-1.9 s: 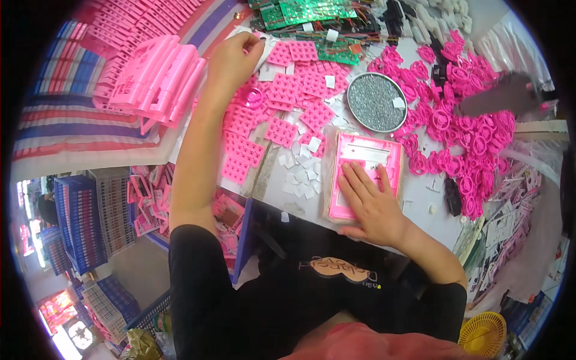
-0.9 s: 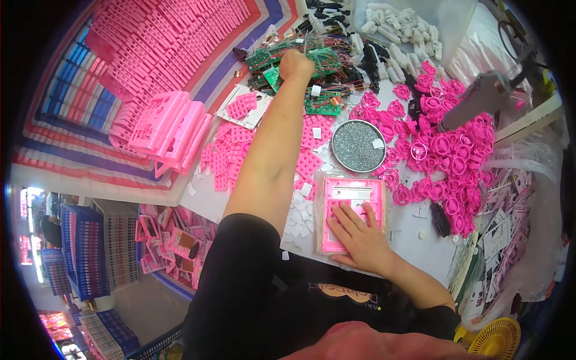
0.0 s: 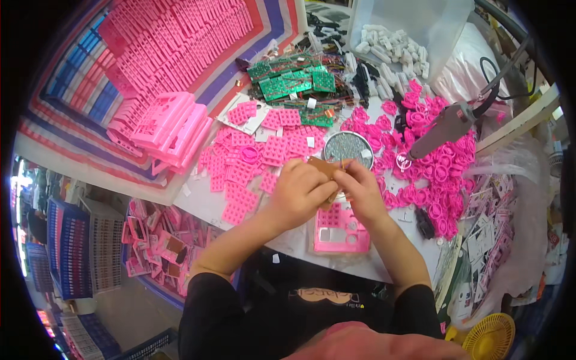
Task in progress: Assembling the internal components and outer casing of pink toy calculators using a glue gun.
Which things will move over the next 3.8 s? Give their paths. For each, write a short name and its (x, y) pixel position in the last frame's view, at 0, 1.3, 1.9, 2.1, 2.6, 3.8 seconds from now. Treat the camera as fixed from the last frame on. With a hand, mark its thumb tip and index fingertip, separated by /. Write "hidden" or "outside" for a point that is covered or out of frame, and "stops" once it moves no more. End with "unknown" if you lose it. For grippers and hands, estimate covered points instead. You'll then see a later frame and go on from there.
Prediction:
brown and green circuit board with wires: (324, 171) (310, 200) (310, 219) (307, 227) (299, 214) (288, 227)
left hand: (323, 189)/(333, 182) (294, 205)/(298, 187) (303, 224)/(310, 215) (300, 227)/(308, 217) (286, 210)/(301, 208) (284, 230)/(293, 229)
right hand: (339, 175)/(334, 170) (331, 201)/(327, 196) (326, 226)/(328, 218) (335, 238)/(333, 229) (325, 230)/(320, 241) (344, 275)/(333, 250)

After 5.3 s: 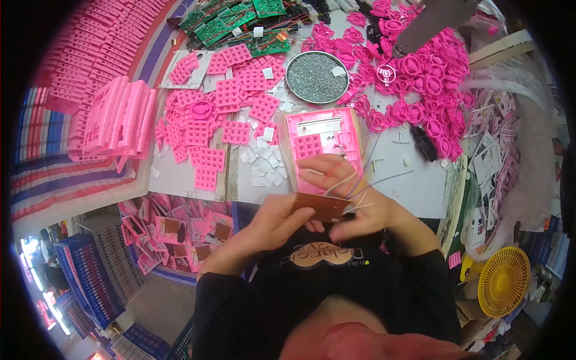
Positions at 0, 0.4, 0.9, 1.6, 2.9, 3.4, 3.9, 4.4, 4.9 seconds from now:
brown and green circuit board with wires: (320, 207) (315, 154) (307, 148) (309, 144) (310, 142) (310, 148) (305, 144) (306, 149) (309, 147)
gray electric screwdriver: (434, 20) (434, 20) (434, 20) (434, 20) (434, 20) (406, 21) (350, 138) (375, 140) (368, 126)
left hand: (306, 206)/(323, 201) (317, 219)/(325, 200) (300, 187)/(299, 171) (308, 164)/(307, 148) (311, 152)/(303, 153) (310, 169)/(305, 170) (311, 172)/(312, 167) (314, 173)/(310, 170) (313, 178)/(310, 174)
right hand: (331, 226)/(310, 181) (324, 153)/(315, 142) (318, 147)/(313, 125) (327, 179)/(318, 154) (329, 181)/(317, 155) (392, 37)/(382, 11) (315, 166)/(323, 142) (329, 155)/(338, 135) (320, 136)/(330, 123)

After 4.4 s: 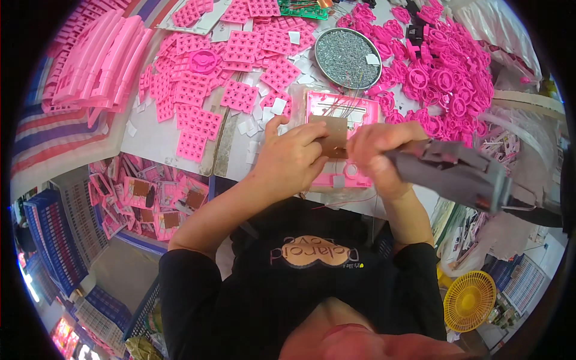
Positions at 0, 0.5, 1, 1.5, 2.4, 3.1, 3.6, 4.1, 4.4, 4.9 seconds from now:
brown and green circuit board with wires: (329, 137) (331, 135) (334, 133) (333, 134) (332, 136) (324, 141) (319, 145) (333, 132) stops
gray electric screwdriver: (445, 171) (428, 146) (461, 174) (465, 168) (415, 172) (414, 126) (387, 114) (516, 91) stops
left hand: (320, 161)/(317, 157) (318, 166)/(316, 161) (330, 154)/(332, 148) (341, 136)/(344, 126) (326, 117)/(324, 112) (334, 199)/(336, 180) (336, 188)/(332, 179) (320, 154)/(318, 153) (317, 165)/(315, 162) (315, 162)/(317, 157)
right hand: (367, 157)/(383, 137) (352, 127)/(367, 117) (403, 176)/(400, 143) (407, 165)/(409, 134) (340, 173)/(350, 155) (330, 123)/(343, 107) (305, 123)/(315, 109) (335, 153)/(333, 131) (332, 157)/(330, 150) (329, 159)/(331, 154)

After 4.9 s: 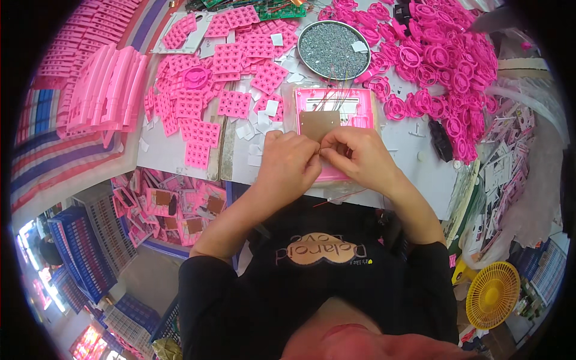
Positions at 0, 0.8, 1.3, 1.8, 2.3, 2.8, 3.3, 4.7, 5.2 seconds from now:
left hand: (314, 158)/(314, 153) (308, 157)/(310, 152) (315, 156)/(314, 152) (317, 151)/(319, 149) (316, 160)/(315, 153) (299, 184)/(314, 174) (301, 141)/(307, 136) (335, 186)/(343, 177) (330, 189)/(351, 177)
right hand: (325, 154)/(327, 148) (325, 151)/(327, 146) (329, 161)/(328, 150) (327, 172)/(327, 166) (330, 171)/(322, 162) (334, 175)/(325, 161) (325, 182)/(318, 162) (364, 178)/(369, 173) (373, 189)/(366, 173)

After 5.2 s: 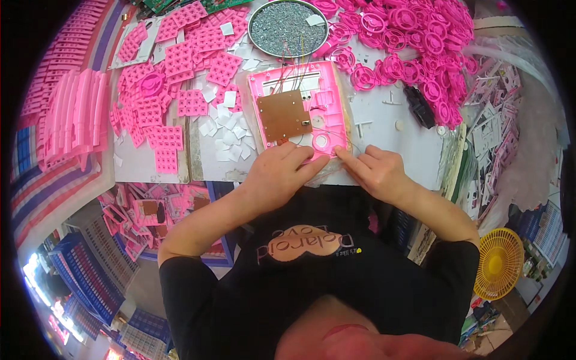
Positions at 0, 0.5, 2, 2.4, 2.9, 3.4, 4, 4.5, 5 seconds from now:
brown and green circuit board with wires: (284, 115) (286, 115) (287, 115) (288, 120) (290, 123) (291, 126) (290, 122) stops
left hand: (304, 173)/(325, 157) (313, 175)/(335, 157) (283, 80)/(283, 73) (292, 85)/(290, 82) (298, 89)/(295, 87) (302, 93)/(300, 90) (302, 84)/(296, 83) stops
right hand: (352, 167)/(341, 151) (321, 95)/(323, 90) (304, 69)/(301, 61) (315, 116)/(318, 112) (319, 118)/(320, 112) (322, 109)/(320, 99) (323, 98)/(315, 88) stops

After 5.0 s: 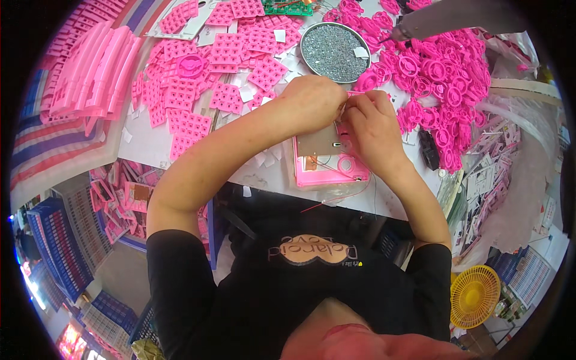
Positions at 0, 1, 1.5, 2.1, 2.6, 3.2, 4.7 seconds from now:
gray electric screwdriver: (455, 18) (455, 18) (455, 18) (468, 73) (451, 95) (417, 74) (483, 108)
left hand: (336, 110)/(331, 105) (334, 110)/(329, 106) (335, 111)/(330, 108) (329, 124)/(335, 117) (325, 135)/(336, 125) (323, 137)/(336, 130) (337, 103)/(332, 96)
right hand: (349, 127)/(349, 116) (349, 143)/(342, 131) (388, 117)/(391, 102) (428, 66)/(418, 5) (375, 96)/(386, 71) (353, 86)/(363, 71) (434, 110)/(444, 99)

